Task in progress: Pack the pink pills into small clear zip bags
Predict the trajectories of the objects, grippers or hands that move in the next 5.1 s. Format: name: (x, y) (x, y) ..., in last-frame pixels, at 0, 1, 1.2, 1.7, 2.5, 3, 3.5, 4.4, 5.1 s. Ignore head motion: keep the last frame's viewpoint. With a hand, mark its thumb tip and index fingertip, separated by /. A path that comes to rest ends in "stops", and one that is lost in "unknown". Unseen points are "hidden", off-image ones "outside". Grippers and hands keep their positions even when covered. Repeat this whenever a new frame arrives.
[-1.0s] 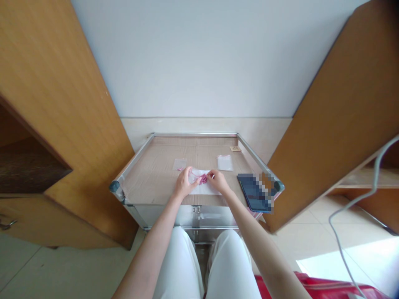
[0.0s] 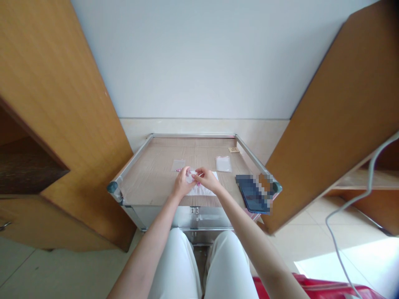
small clear zip bag: (193, 178) (199, 180) (201, 181) (200, 182) (201, 181) (202, 181) (202, 181) (201, 179) (195, 173)
left hand: (195, 179)/(190, 168) (197, 170)/(198, 171) (199, 173)/(200, 174) (201, 174)/(200, 176) (202, 175)/(202, 176) (201, 175)/(201, 176) (200, 175)/(201, 174) (193, 169)/(196, 170) (202, 179)/(190, 165)
right hand: (194, 175)/(195, 173) (201, 171)/(200, 172) (200, 173)/(199, 173) (202, 175)/(202, 177) (208, 174)/(209, 176) (208, 173)/(207, 175) (207, 173)/(208, 176) (208, 169)/(206, 171) (202, 166)/(199, 167)

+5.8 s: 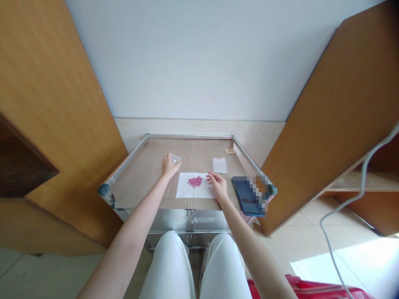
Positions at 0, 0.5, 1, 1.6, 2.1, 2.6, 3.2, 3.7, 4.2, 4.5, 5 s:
small clear zip bag: hidden hidden hidden hidden (219, 165) (219, 165) (210, 159) (193, 172) (192, 179) stops
left hand: (179, 162)/(172, 153) (183, 165)/(175, 161) (183, 163)/(173, 158) (179, 172)/(180, 171) (182, 176)/(182, 172) (182, 176)/(183, 172) (189, 171)/(186, 166) (190, 167)/(190, 170) (191, 176)/(190, 180) (191, 178)/(188, 182) (191, 173)/(188, 176)
right hand: (211, 175)/(208, 173) (209, 176)/(207, 174) (210, 176)/(208, 174) (223, 166)/(229, 166) (227, 166)/(228, 166) (226, 165)/(226, 165) (214, 160)/(215, 162) (202, 168)/(200, 169) (196, 175)/(195, 178) (195, 178)/(194, 181) (193, 177)/(194, 181)

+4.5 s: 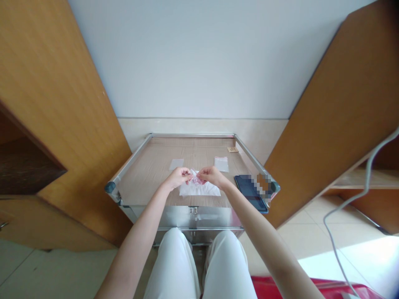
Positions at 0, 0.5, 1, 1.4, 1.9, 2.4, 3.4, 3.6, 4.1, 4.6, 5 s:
left hand: (194, 176)/(192, 179) (194, 171)/(192, 174) (194, 173)/(194, 178) (194, 175)/(194, 180) (193, 174)/(194, 179) (194, 174)/(196, 178) (191, 172)/(188, 179) (193, 171)/(191, 179) (199, 185)/(199, 167) (200, 183)/(197, 168) (195, 179)/(191, 169)
right hand: (198, 175)/(198, 179) (197, 175)/(198, 178) (195, 178)/(197, 180) (195, 179)/(196, 180) (196, 178)/(197, 178) (195, 176)/(197, 174) (200, 176)/(196, 176) (197, 177)/(193, 180) (193, 180)/(193, 175) (196, 179)/(194, 178) (203, 172)/(201, 172)

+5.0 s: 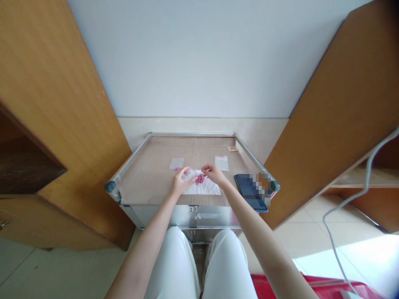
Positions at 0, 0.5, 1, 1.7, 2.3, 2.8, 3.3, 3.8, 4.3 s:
right hand: (204, 171)/(202, 171) (207, 176)/(205, 175) (204, 177)/(202, 176) (203, 181)/(201, 181) (201, 170)/(201, 170) (199, 168)/(197, 169) (200, 184)/(198, 183) (199, 183)/(197, 185) (196, 167)/(195, 167)

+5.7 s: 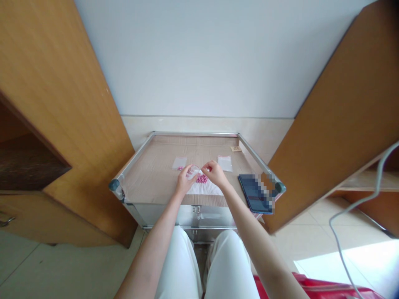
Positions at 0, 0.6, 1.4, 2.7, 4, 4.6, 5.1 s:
right hand: (203, 170)/(203, 171) (206, 177)/(204, 177) (205, 169)/(204, 169) (202, 175)/(202, 176) (207, 182)/(205, 182) (209, 173)/(207, 173) (199, 167)/(197, 169)

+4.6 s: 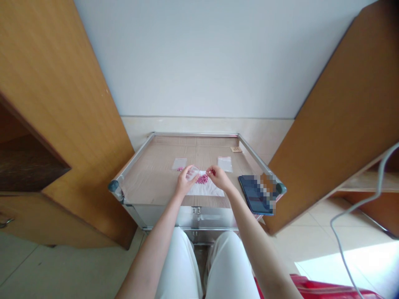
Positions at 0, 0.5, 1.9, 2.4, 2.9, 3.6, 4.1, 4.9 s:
small clear zip bag: (193, 174) (193, 174) (195, 182) (195, 184) (196, 184) (198, 180) (200, 178) (203, 181)
left hand: (198, 175)/(194, 166) (198, 175)/(194, 167) (196, 175)/(197, 175) (195, 175)/(195, 176) (196, 176)/(195, 177) (196, 173)/(195, 176) (199, 172)/(197, 175) (202, 172)/(202, 175)
right hand: (209, 173)/(207, 174) (200, 168)/(197, 169) (200, 176)/(200, 179) (198, 176)/(199, 179) (198, 176)/(200, 179) (203, 171)/(204, 175) stops

